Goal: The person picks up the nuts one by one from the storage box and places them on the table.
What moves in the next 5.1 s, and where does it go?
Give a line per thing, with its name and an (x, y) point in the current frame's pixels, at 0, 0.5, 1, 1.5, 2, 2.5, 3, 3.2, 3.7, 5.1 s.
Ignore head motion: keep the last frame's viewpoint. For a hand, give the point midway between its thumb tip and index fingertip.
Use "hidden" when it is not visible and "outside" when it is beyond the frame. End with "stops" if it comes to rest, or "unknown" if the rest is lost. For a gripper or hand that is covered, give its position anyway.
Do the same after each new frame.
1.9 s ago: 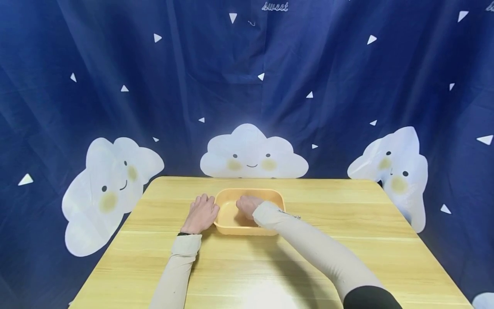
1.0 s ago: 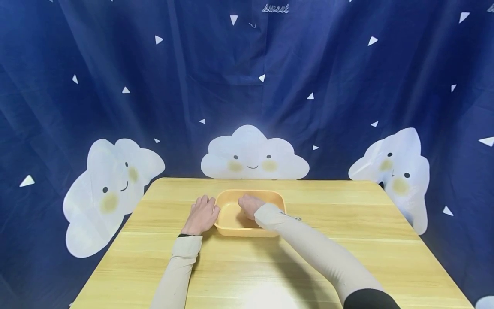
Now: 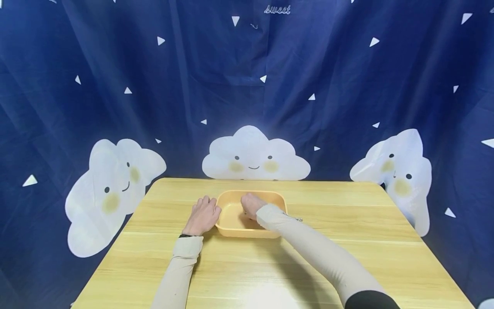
small metal nut: hidden hidden hidden hidden hidden hidden (268, 206) (271, 205) (278, 204) (300, 209)
right hand: (247, 213) (247, 212) (248, 214) (251, 210) (262, 207) (269, 206) (270, 209) (271, 207) (277, 206) (300, 209)

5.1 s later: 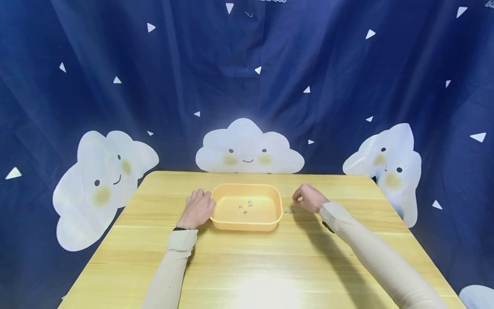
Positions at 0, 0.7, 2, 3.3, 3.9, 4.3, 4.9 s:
small metal nut: (294, 203) (297, 210) stops
right hand: (293, 202) (297, 213) (298, 214) (300, 196) (281, 190) (269, 192) (255, 197)

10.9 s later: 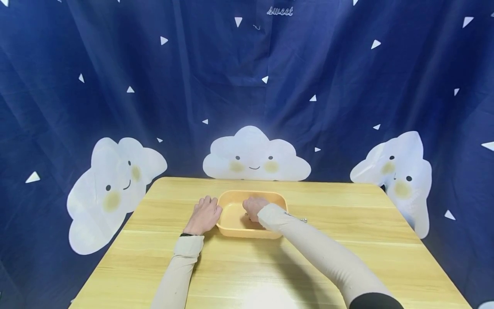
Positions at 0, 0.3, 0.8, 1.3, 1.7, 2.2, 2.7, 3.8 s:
small metal nut: hidden hidden hidden hidden hidden hidden (274, 205) (294, 209)
right hand: (250, 216) (250, 216) (254, 216) (262, 213) (270, 208) (275, 206) (276, 208) (292, 210)

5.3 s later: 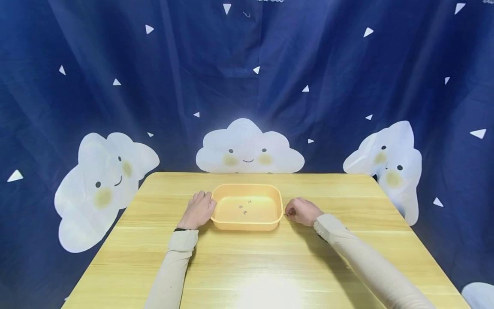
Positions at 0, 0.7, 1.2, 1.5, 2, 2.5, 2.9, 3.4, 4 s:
right hand: (287, 218) (292, 207) (286, 196) (277, 194) (268, 194) (252, 197) (244, 198) (237, 206) (236, 208)

